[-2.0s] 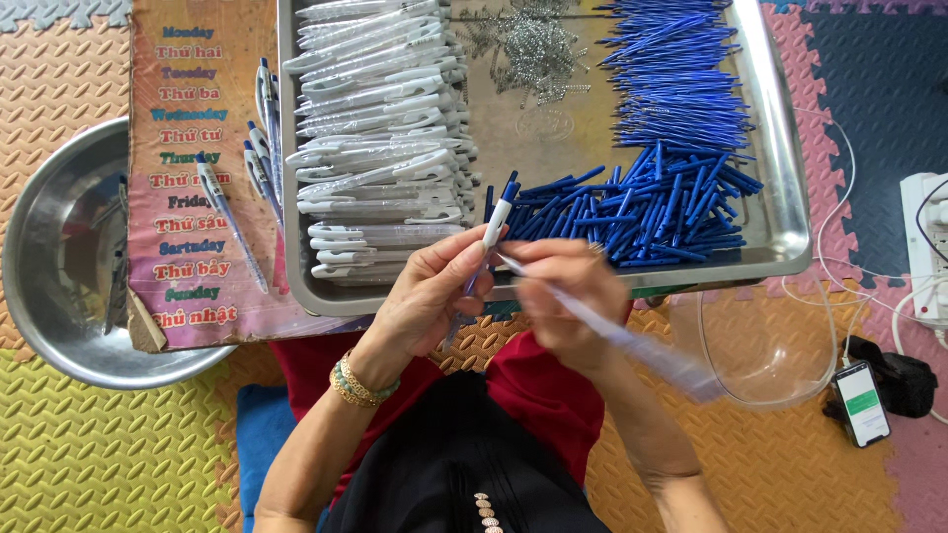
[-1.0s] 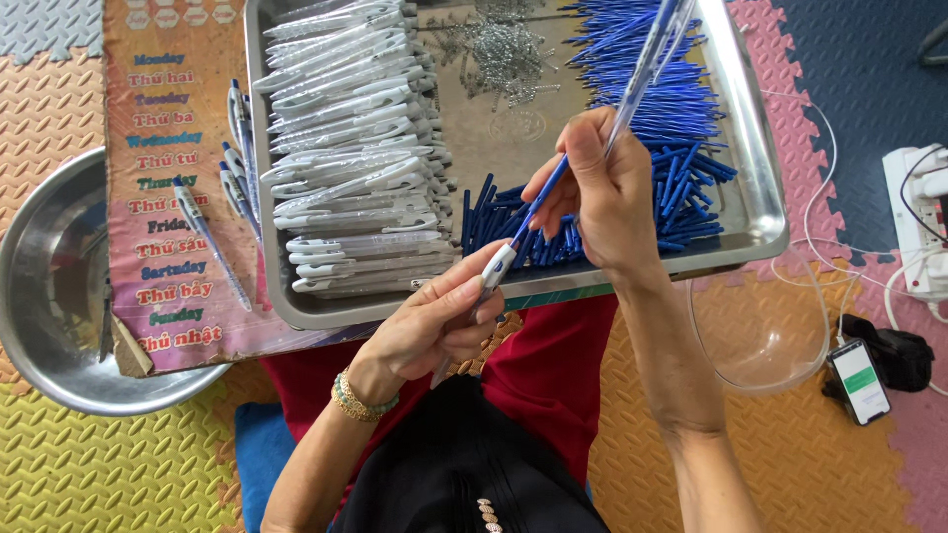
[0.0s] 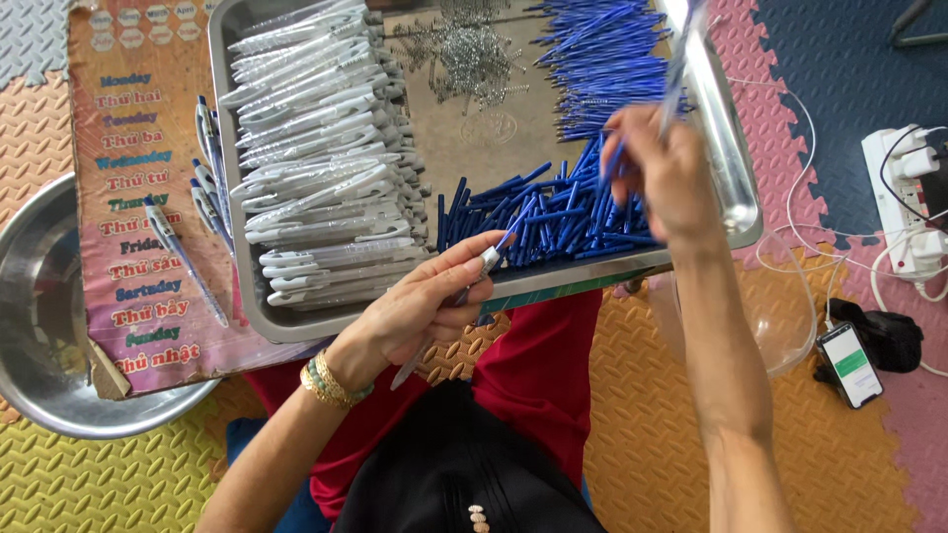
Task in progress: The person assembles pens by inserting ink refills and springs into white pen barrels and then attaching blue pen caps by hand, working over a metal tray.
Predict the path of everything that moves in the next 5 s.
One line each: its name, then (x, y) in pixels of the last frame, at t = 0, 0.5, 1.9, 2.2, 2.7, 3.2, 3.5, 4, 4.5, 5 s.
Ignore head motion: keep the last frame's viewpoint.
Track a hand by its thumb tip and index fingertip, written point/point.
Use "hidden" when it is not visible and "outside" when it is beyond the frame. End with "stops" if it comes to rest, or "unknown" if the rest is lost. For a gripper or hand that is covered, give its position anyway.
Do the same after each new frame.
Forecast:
clear pen with blue push button: (677, 74) (638, 64) (605, 87) (610, 89) (623, 75) (629, 29) (664, 30) (680, 40) (724, 47) (738, 57)
white and clear pen barrel: (447, 314) (442, 270) (532, 89) (519, 84) (494, 74) (504, 81) (457, 69) (413, 71) (407, 29) hidden
thin blue ink refill: (514, 228) (521, 183) hidden hidden (549, 53) (561, 73) (520, 57) hidden hidden hidden
left hand: (479, 263)/(508, 237) (483, 219)/(513, 200) (566, 96)/(561, 63) (593, 101)/(594, 79) (534, 88)/(539, 62) (544, 103)/(552, 76) (495, 90)/(502, 63) (453, 55)/(467, 69) (461, 65)/(450, 68) (424, 50)/(407, 58)
right hand: (623, 115)/(607, 130) (627, 99)/(632, 118) (621, 114)/(627, 98) (622, 103)/(626, 90) (631, 101)/(639, 81) (591, 52)/(591, 59) (624, 34)/(623, 47) (640, 44)/(639, 58) (680, 52)/(680, 65) (700, 76)/(689, 84)

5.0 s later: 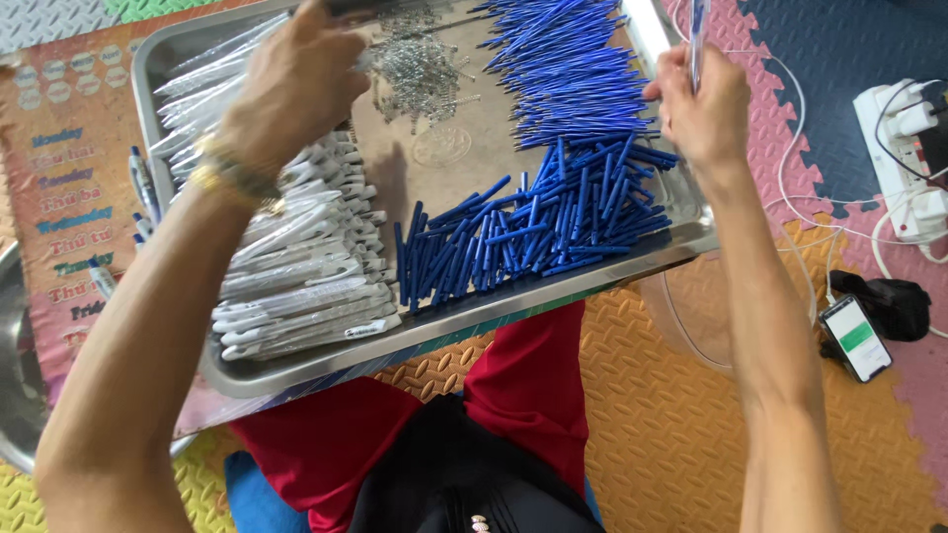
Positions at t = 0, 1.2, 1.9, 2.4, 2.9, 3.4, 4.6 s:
clear pen with blue push button: (696, 44) (499, 338) (492, 424) (464, 428) (476, 416) (474, 416) (485, 420)
white and clear pen barrel: (104, 281) (104, 281) (104, 281) (104, 281) outside outside (274, 343)
blue pen plunger cap: (91, 263) (91, 263) (91, 263) (91, 263) (112, 247) (114, 244) (324, 184)
left hand: (361, 70)/(345, 80) (199, 129)/(191, 76) (135, 370)/(117, 354) (159, 305)/(111, 282) (144, 304)/(137, 298) (143, 303)/(123, 268) (336, 285)/(346, 228)
right hand: (658, 68)/(648, 77) (490, 345)/(478, 326) (483, 444)/(497, 440) (455, 444)/(471, 441) (463, 435)/(479, 435) stops

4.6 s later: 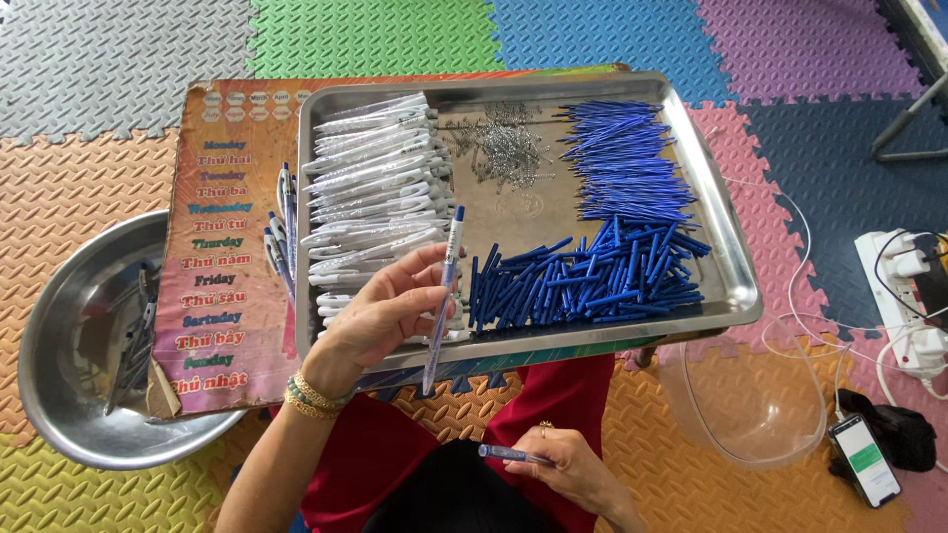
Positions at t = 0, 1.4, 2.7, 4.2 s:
clear pen with blue push button: (524, 456) (543, 427) (627, 334) (605, 237)
white and clear pen barrel: (441, 305) (457, 311) (471, 299) (494, 316)
blue pen plunger cap: (459, 213) (459, 223) (509, 224) (536, 249)
left hand: (441, 294)/(454, 253) (452, 300)/(466, 263) (473, 272)/(502, 257) (507, 283)/(530, 270)
right hand: (506, 471)/(515, 471) (524, 444)/(511, 449) (552, 303)/(560, 301) (540, 243)/(522, 237)

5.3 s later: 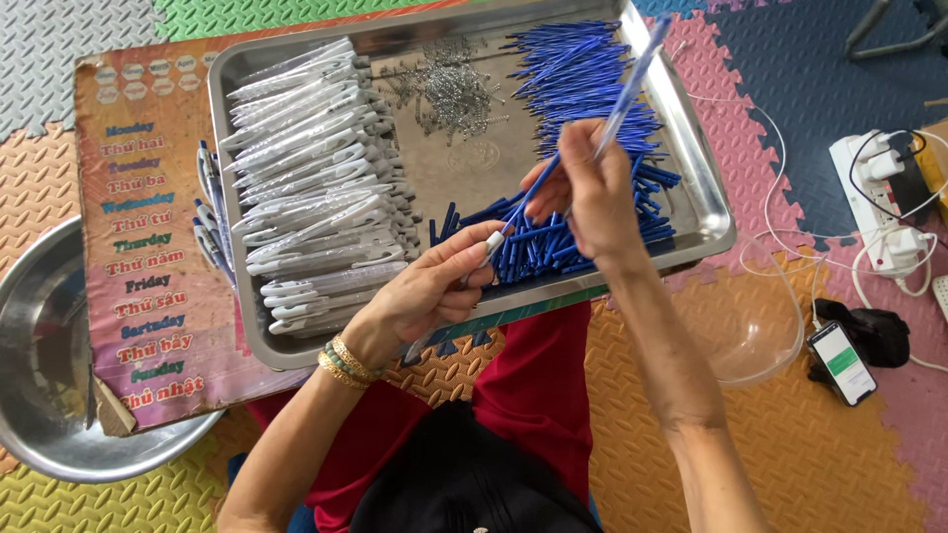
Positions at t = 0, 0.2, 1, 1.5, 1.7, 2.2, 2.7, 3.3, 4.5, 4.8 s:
clear pen with blue push button: (628, 95) (666, 81) (606, 147) (638, 224) (643, 234) (545, 56) (554, 38) (528, 52) (538, 124) (602, 118)
white and clear pen barrel: (453, 296) (436, 288) (420, 143) (425, 105) (421, 99) (426, 107) (414, 140) (394, 135) (377, 125) (291, 148)
blue pen plunger cap: (539, 182) (588, 124) hidden hidden hidden hidden hidden hidden hidden hidden
thin blue ink refill: (512, 221) (506, 195) (482, 94) (453, 94) (448, 88) (479, 76) (481, 83) (472, 124) (473, 116) (473, 116)
left hand: (478, 248)/(503, 223) (469, 235)/(498, 219) (452, 114)/(459, 100) (436, 109)/(446, 109) (433, 107)/(438, 106) (440, 88)/(454, 78) (431, 116)/(450, 102) (416, 126)/(428, 108) (402, 144)/(403, 126) (324, 149)/(320, 128)
right hand: (573, 129)/(565, 137) (615, 96)/(603, 112) (592, 172)/(586, 166) (613, 242)/(599, 231) (617, 249)/(601, 238) (518, 83)/(512, 75) (520, 36)/(512, 51) (496, 63)/(496, 64) (503, 151)/(493, 142) (562, 139)/(559, 130)

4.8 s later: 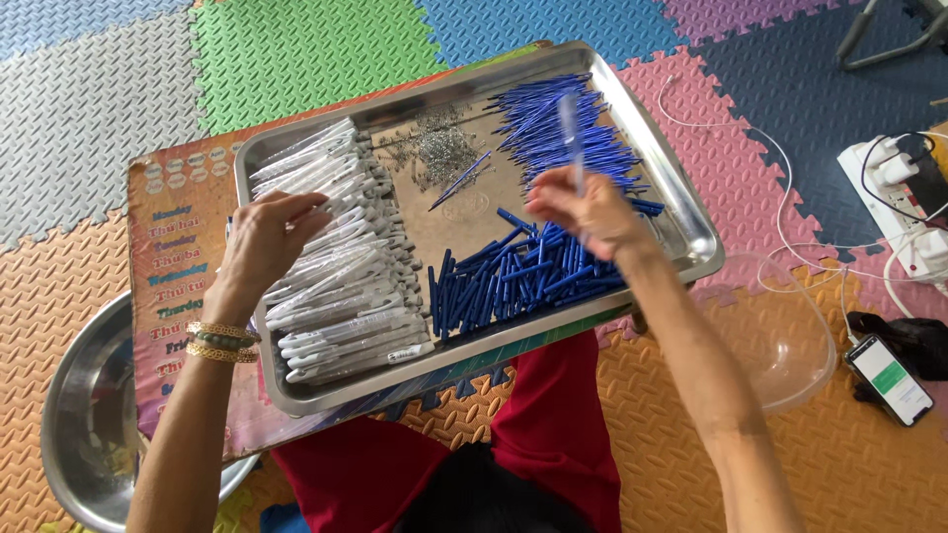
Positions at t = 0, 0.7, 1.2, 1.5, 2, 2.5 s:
clear pen with blue push button: (576, 163) (558, 158) (438, 192) (438, 190) (437, 188) (426, 180)
white and clear pen barrel: (301, 219) (337, 217) (467, 73) (456, 80) (438, 91) (466, 204)
left hand: (329, 217)/(325, 199) (363, 214)/(358, 196) (480, 70)/(456, 90) (464, 66)/(448, 82) (458, 93)/(465, 84) (486, 210)/(490, 192)
right hand: (541, 186)/(538, 177) (543, 191)/(540, 187) (443, 204)/(444, 203) (449, 176)/(446, 166) (464, 173)/(463, 178) (460, 184)/(452, 177)

